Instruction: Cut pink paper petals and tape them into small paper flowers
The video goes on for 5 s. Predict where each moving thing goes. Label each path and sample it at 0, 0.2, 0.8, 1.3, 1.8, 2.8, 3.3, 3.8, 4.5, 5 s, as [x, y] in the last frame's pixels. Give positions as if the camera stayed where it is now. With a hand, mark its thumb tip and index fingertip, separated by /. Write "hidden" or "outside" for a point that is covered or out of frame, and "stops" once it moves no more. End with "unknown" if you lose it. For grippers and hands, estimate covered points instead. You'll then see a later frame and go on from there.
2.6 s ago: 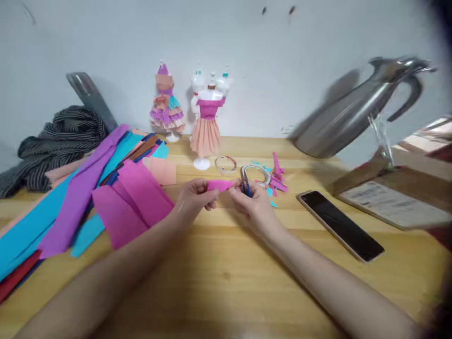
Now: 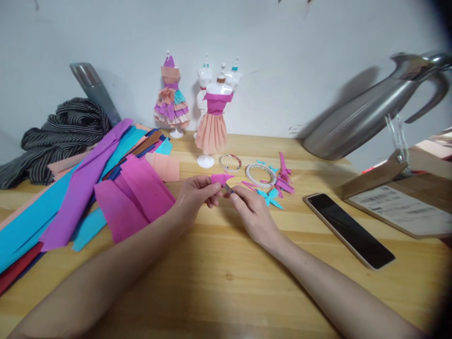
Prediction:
small folded pink paper piece: [220, 179] [221, 178] [219, 178] [221, 182] [223, 182] stops
blue-handled thread snips: [231, 191] [231, 191] [252, 200] [246, 195] [241, 195] [234, 195] [231, 191] stops
right hand: [230, 194]/[227, 204] [230, 194]/[228, 203] [235, 200]/[230, 184] [233, 195]/[231, 198] [226, 196]/[232, 203] [228, 197]/[226, 204] [229, 193]/[231, 204] [228, 197]/[225, 203] [226, 198]/[222, 199] [230, 192]/[231, 204]

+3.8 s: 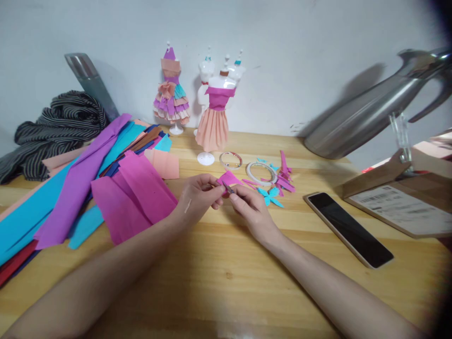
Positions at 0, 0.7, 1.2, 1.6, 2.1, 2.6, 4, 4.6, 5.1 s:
blue-handled thread snips: [231, 190] [233, 193] [233, 190] [237, 202] stops
left hand: [228, 188]/[223, 191] [229, 189]/[225, 193] [231, 185]/[224, 190] [228, 188]/[224, 192] [227, 190]/[224, 200] stops
right hand: [229, 195]/[226, 202] [227, 196]/[223, 198] [232, 190]/[232, 202] [233, 192]/[234, 206] [234, 190]/[225, 202] [234, 193]/[228, 208] [236, 194]/[237, 209] [236, 193]/[227, 205] [237, 194]/[231, 207]

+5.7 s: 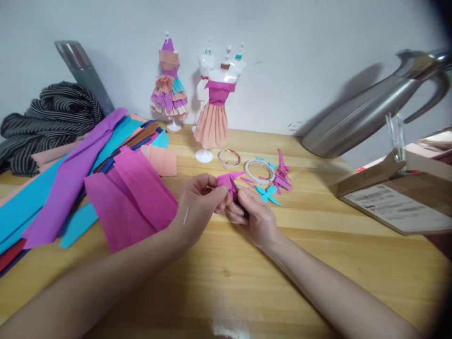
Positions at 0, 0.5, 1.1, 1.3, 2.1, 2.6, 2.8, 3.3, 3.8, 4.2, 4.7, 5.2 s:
left hand: [229, 189]/[224, 196] [230, 189]/[226, 197] [233, 186]/[229, 195] [235, 191]/[233, 197] [230, 187]/[226, 198] [229, 188]/[225, 198] [230, 189]/[225, 199] [231, 188]/[227, 199] [231, 189]/[227, 198] [231, 188]/[228, 199] [232, 187]/[228, 198] [231, 182]/[225, 193]

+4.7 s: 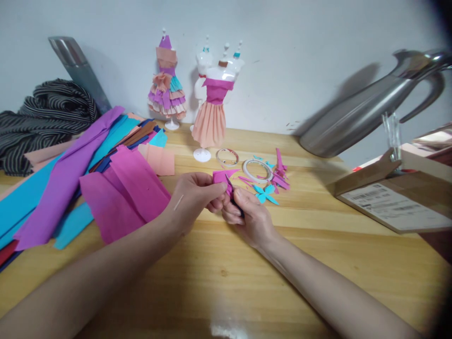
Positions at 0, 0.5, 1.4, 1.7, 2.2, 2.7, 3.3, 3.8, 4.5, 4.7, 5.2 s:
small folded pink paper piece: [222, 179] [222, 178] [222, 179] [223, 182] [223, 186] [224, 186] [224, 188] [223, 186] [223, 189] stops

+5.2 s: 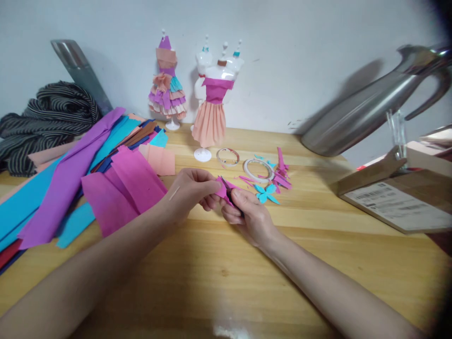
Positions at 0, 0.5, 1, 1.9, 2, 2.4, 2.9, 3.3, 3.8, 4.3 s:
small folded pink paper piece: [222, 189] [222, 191] [222, 191] [222, 193] [222, 193] [222, 194] [221, 195] [220, 196] [213, 199] [210, 189]
blue-handled thread snips: [230, 196] [229, 196] [229, 194] [230, 196] [230, 197] [230, 197] [229, 197] [228, 196] [225, 194] [258, 178]
left hand: [224, 187]/[219, 195] [224, 189]/[220, 195] [223, 184]/[219, 191] [224, 189]/[221, 194] [223, 189]/[221, 195] [223, 189]/[220, 194] [222, 188]/[220, 194] [222, 189]/[219, 196] [217, 194]/[213, 198] [214, 182]/[208, 188]
right hand: [232, 190]/[228, 206] [231, 190]/[230, 208] [231, 190]/[235, 209] [231, 191]/[237, 211] [231, 191]/[237, 210] [231, 192]/[237, 210] [231, 192]/[238, 210] [230, 192]/[237, 211] [229, 194]/[226, 211] [263, 167]/[250, 179]

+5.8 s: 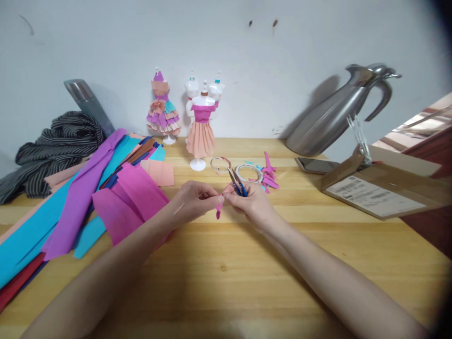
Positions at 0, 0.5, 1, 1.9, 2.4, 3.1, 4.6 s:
small folded pink paper piece: [220, 203] [216, 205] [223, 185] [213, 191] [219, 193] [208, 182] [208, 183]
blue-handled thread snips: [237, 185] [234, 187] [246, 177] [239, 187] [240, 183] [229, 194] [224, 201]
left hand: [223, 200]/[218, 210] [221, 205]/[211, 213] [214, 185]/[212, 196] [223, 194]/[218, 197] [226, 198]/[220, 203] [212, 184]/[209, 191] [212, 187]/[208, 191]
right hand: [220, 195]/[226, 199] [222, 197]/[228, 204] [228, 185]/[235, 191] [223, 192]/[230, 202] [223, 191]/[231, 197] [231, 187]/[221, 201] [224, 193]/[217, 210]

